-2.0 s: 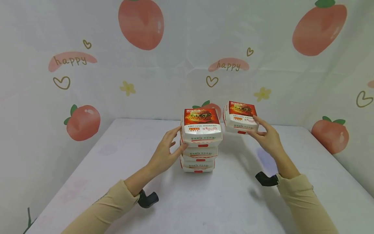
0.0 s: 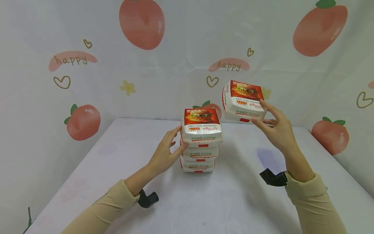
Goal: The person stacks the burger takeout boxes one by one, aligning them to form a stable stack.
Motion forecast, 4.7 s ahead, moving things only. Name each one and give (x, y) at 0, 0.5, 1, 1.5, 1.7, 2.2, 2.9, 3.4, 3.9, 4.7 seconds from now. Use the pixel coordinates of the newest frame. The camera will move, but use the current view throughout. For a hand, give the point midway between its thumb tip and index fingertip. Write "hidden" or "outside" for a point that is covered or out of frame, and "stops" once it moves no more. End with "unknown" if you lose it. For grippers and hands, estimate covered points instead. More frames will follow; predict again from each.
red and white burger takeout box: (244, 101) (239, 97) (230, 99) (218, 103) (214, 104) (208, 106) (205, 107) stops
right hand: (257, 109) (252, 106) (242, 108) (231, 111) (227, 112) (221, 113) (218, 113) stops

